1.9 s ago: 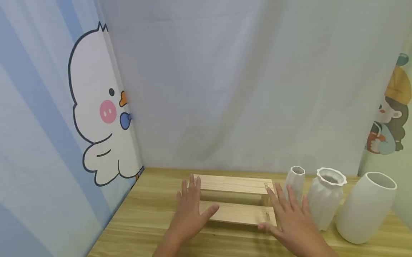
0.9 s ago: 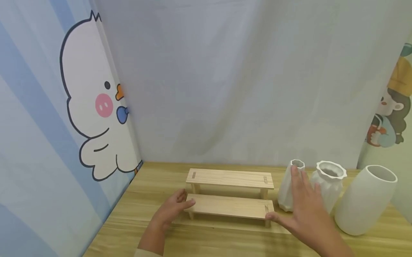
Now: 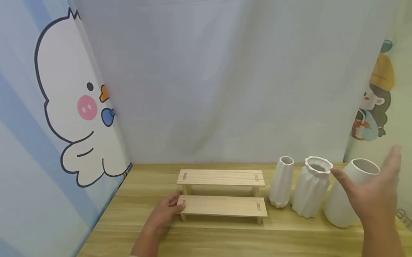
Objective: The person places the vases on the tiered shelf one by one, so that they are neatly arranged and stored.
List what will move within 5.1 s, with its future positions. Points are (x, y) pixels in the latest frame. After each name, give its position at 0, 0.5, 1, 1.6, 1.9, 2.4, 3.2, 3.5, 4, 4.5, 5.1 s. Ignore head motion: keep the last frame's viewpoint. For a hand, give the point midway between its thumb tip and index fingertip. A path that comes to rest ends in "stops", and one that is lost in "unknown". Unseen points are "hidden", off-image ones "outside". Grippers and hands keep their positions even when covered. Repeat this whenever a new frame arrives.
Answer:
large smooth white vase: (349, 194) (349, 194) (349, 194) (349, 193) (349, 194) (351, 195) (356, 199) (350, 199) (332, 199) (316, 201) (304, 202)
right hand: (352, 157) (361, 158) (352, 157) (347, 161) (348, 161) (351, 163) (352, 161) (344, 163) (327, 164) (311, 165) (299, 167)

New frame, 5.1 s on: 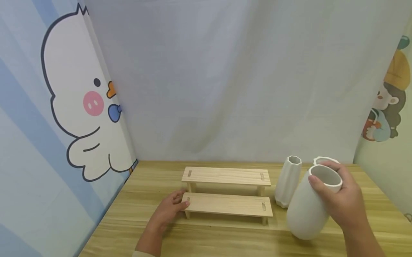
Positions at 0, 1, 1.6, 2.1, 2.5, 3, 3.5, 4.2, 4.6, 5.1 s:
large smooth white vase: (312, 203) (297, 204) (291, 195) (281, 187) (273, 183) (261, 181) (254, 179) (243, 178) (236, 178) (228, 177)
right hand: (307, 167) (291, 170) (284, 162) (275, 155) (265, 151) (253, 149) (245, 147) (233, 147) (226, 148) (217, 149)

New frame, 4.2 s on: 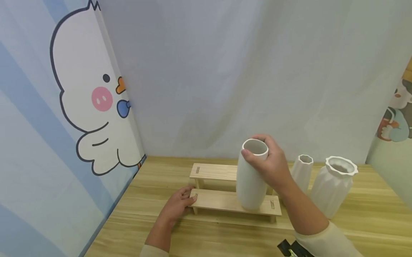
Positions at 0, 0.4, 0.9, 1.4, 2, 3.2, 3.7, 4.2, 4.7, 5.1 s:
large smooth white vase: (252, 176) (245, 176) (237, 175) (230, 175) (223, 174) (209, 174) stops
right hand: (243, 144) (235, 145) (226, 146) (218, 145) (211, 146) (197, 146) (195, 147) stops

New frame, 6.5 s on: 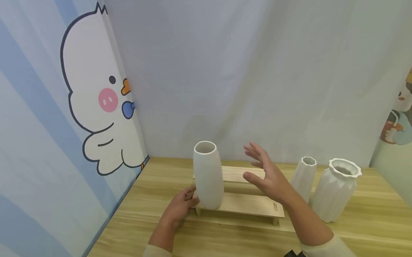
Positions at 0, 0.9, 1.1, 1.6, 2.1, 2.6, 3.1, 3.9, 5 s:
right hand: (242, 156) (272, 166) (277, 169) (288, 176) (314, 170) (345, 161) (358, 158) (336, 160) (327, 165)

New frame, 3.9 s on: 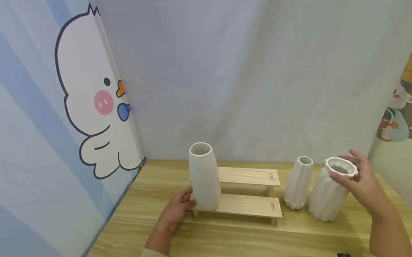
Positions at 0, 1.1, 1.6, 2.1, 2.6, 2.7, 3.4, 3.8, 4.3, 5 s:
wide ribbed white vase with scalloped rim: (331, 189) (331, 190) (331, 190) (333, 189) (336, 188) (336, 188) (333, 192) (324, 192) (312, 194) (304, 195)
right hand: (332, 159) (324, 164) (324, 163) (326, 162) (329, 161) (329, 160) (323, 164) (314, 166) (303, 168) (297, 167)

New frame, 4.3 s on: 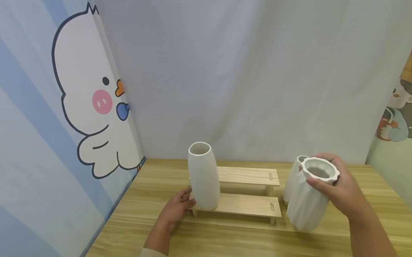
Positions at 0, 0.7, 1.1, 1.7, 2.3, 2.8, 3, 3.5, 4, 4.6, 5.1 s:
wide ribbed white vase with scalloped rim: (311, 194) (304, 194) (300, 190) (292, 187) (282, 185) (272, 183) (269, 183) (263, 184) (261, 183) stops
right hand: (302, 167) (296, 167) (293, 164) (284, 160) (273, 158) (264, 157) (261, 157) (254, 157) stops

